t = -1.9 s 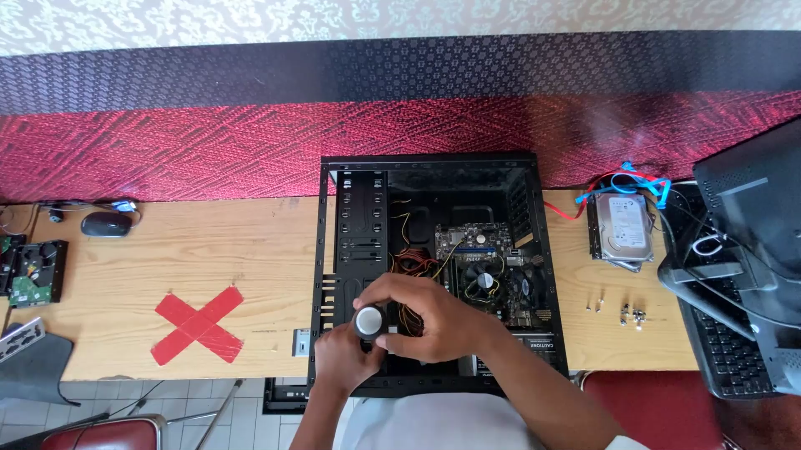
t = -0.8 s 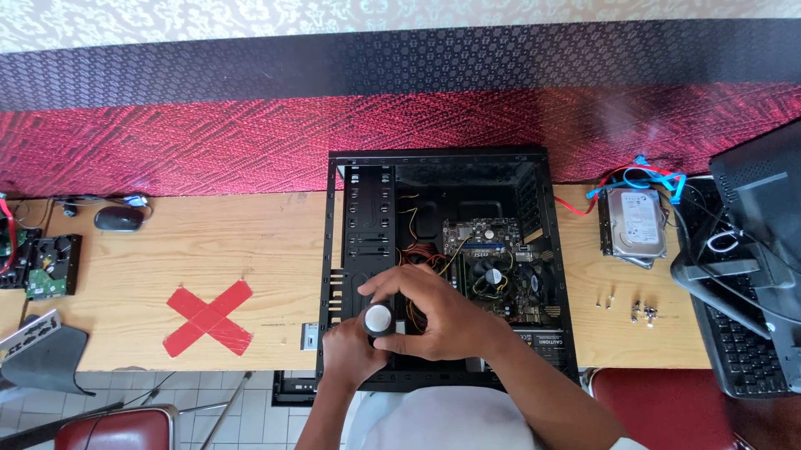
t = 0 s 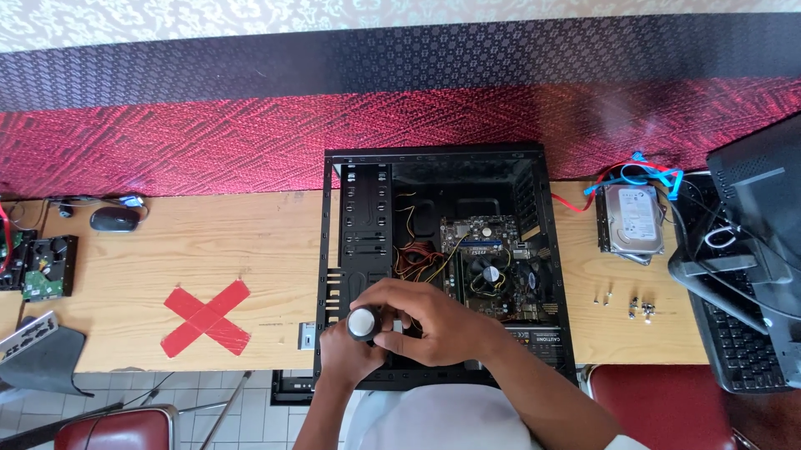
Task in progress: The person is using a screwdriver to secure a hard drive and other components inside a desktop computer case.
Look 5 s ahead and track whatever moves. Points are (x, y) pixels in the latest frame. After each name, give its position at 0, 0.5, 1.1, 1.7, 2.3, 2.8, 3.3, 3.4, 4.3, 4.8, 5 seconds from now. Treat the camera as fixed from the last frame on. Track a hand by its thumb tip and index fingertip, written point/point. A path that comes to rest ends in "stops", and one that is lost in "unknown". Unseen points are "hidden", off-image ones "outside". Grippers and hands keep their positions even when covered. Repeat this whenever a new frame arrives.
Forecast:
green and black screwdriver: (364, 325) (379, 330) (366, 321) (377, 320) (366, 326) (365, 311) (362, 324) (360, 325) (368, 314) stops
right hand: (378, 335)/(354, 309) (367, 360)/(375, 315) (378, 330)/(348, 300) (367, 346)/(359, 312) (379, 333)/(348, 302) (374, 327)/(350, 290) (363, 350)/(360, 309) (363, 359)/(360, 307) (353, 344)/(368, 296) (381, 315)/(354, 274) (379, 322)/(355, 282)

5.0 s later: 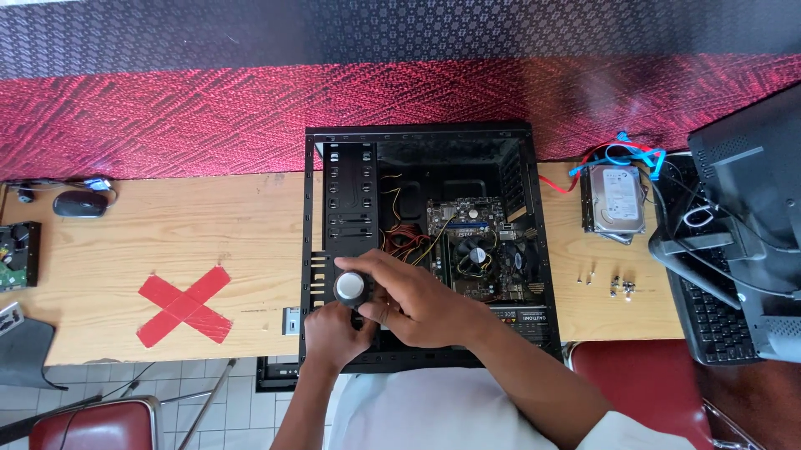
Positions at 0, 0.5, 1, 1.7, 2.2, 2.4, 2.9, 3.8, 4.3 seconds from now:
green and black screwdriver: (352, 290) (355, 294) (349, 310) (350, 317) (355, 320) (362, 310) (360, 316) (368, 314) (382, 304)
left hand: (367, 318)/(354, 321) (366, 318)/(352, 326) (372, 321)/(350, 316) (371, 328)/(356, 320) (369, 331)/(355, 319) (372, 327)/(355, 319) (376, 329)/(363, 317) (382, 329)/(353, 323) (381, 323)/(356, 314)
right hand: (367, 300)/(341, 259) (363, 311)/(339, 269) (363, 324)/(334, 292) (364, 331)/(332, 300) (353, 350)/(350, 300) (351, 350)/(338, 299) (366, 332)/(339, 299) (374, 328)/(349, 302) (367, 338)/(364, 301)

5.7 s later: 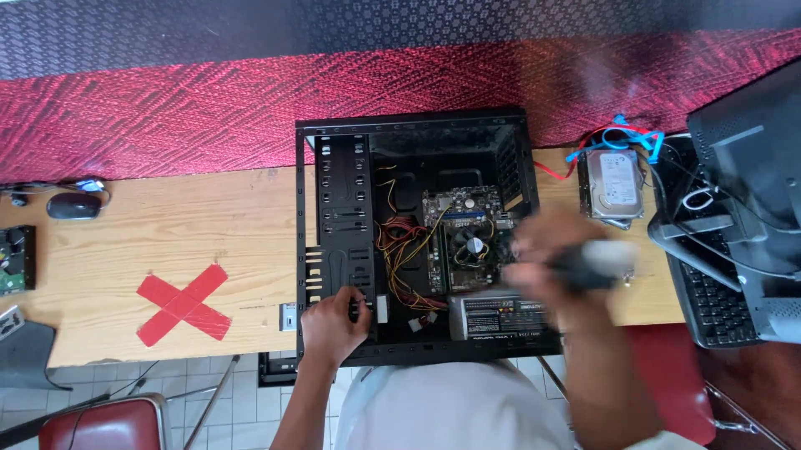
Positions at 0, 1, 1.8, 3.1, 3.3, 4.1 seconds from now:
green and black screwdriver: (569, 269) (628, 333) (637, 277) (522, 260) (505, 265) (498, 281)
left hand: (362, 305)/(358, 303) (356, 300)/(356, 303) (348, 300)/(349, 300) (390, 311)/(402, 304) (379, 306)/(378, 294) (381, 318)/(363, 308)
right hand: (509, 271)/(536, 251) (621, 307)/(639, 307) (624, 279)/(638, 283) (536, 278)/(544, 237) (560, 257)/(547, 237) (558, 270)/(538, 251)

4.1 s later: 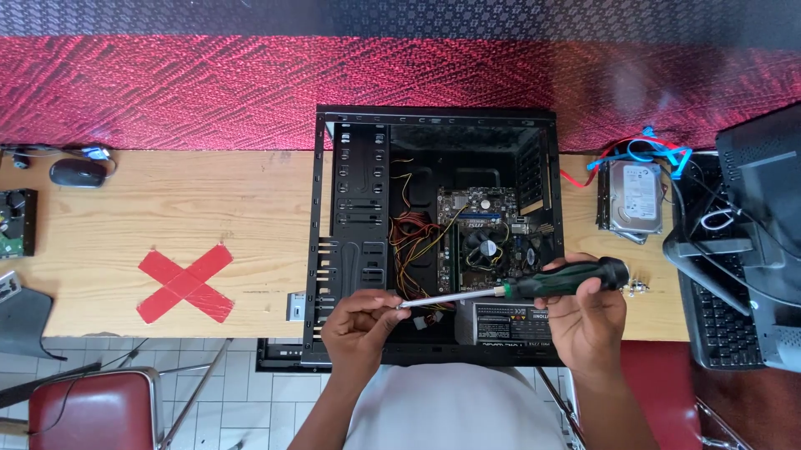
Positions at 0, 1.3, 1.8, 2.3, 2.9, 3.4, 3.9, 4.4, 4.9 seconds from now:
green and black screwdriver: (523, 288) (547, 297) (515, 293) (484, 299) (478, 301) (422, 297) (366, 331) (370, 326) (364, 320)
small silver screw: (400, 305) (421, 301) (403, 310) (384, 306) (379, 321) (330, 309) hidden hidden hidden
left hand: (400, 315)/(383, 304) (421, 311)/(405, 292) (404, 318)/(393, 303) (385, 313)/(390, 299) (376, 324)/(378, 311) (326, 314)/(331, 290) (323, 314)/(341, 292) (287, 298)/(279, 280) (282, 298)/(290, 275)
right hand: (591, 282)/(568, 260) (617, 303)/(607, 272) (571, 279)/(557, 284) (533, 289)/(518, 292) (530, 289)/(514, 287) (453, 308)/(464, 269) (374, 352)/(382, 314) (382, 351)/(388, 314) (381, 345)/(383, 309)

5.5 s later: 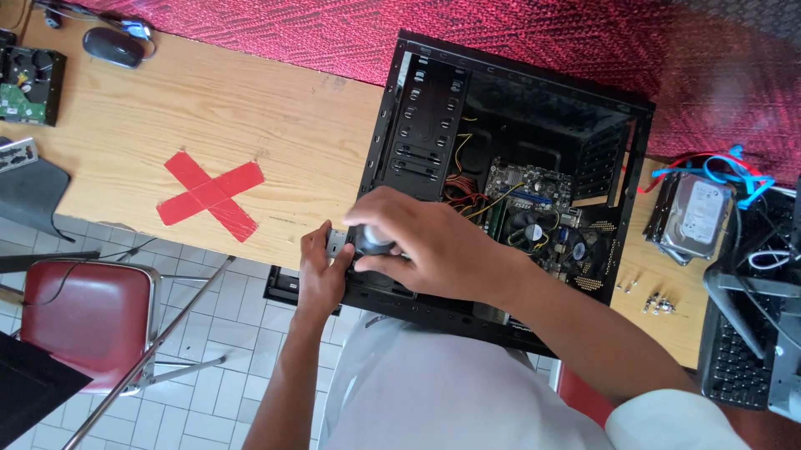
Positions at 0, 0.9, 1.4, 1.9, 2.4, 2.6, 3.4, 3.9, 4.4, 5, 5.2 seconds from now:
green and black screwdriver: (372, 239) (348, 251) (366, 222) (363, 234) (359, 247) (369, 254) (370, 230) (352, 245) (363, 235) (350, 263) (351, 253)
left hand: (345, 245)/(327, 222) (398, 293)/(387, 262) (341, 243)/(330, 213) (354, 257)/(333, 223) (357, 259)/(333, 219) (356, 262)/(332, 221) (354, 261)/(331, 222) (355, 258)/(338, 221) (362, 260)/(329, 221) (357, 262)/(332, 218) (351, 255)/(333, 219)
right hand: (358, 266)/(348, 223) (381, 283)/(328, 288) (339, 249)/(356, 217) (380, 252)/(336, 230) (389, 257)/(341, 239) (393, 260)/(350, 245) (416, 260)/(346, 242) (356, 261)/(344, 239) (363, 278)/(340, 256) (351, 285)/(354, 258) (329, 284)/(367, 241)

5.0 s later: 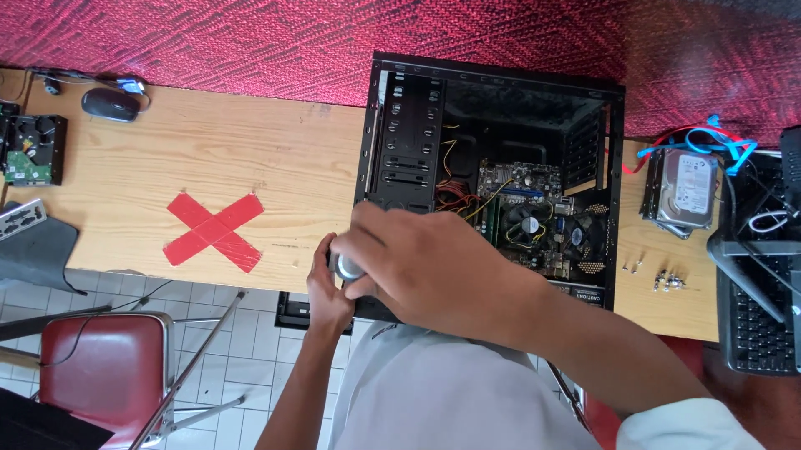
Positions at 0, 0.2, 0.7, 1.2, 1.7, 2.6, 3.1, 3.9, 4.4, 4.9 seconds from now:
green and black screwdriver: (347, 264) (346, 253) (352, 252) (358, 255) (362, 242) (371, 257) (352, 261) (334, 231) (342, 103) (342, 103)
left hand: (359, 273)/(330, 234) (352, 267)/(332, 235) (354, 266)/(331, 233) (352, 277)/(332, 235) (351, 280)/(333, 235) (351, 279)/(332, 235) (352, 277)/(333, 235) (353, 279)/(331, 237) (354, 277)/(353, 226) (321, 219)/(321, 193)
right hand: (351, 285)/(350, 258) (329, 286)/(360, 241) (375, 265)/(324, 268) (355, 277)/(357, 248) (408, 267)/(345, 262) (345, 294)/(391, 250) (381, 266)/(336, 264) (344, 253)/(364, 241) (340, 239)/(331, 212) (343, 240)/(342, 210)

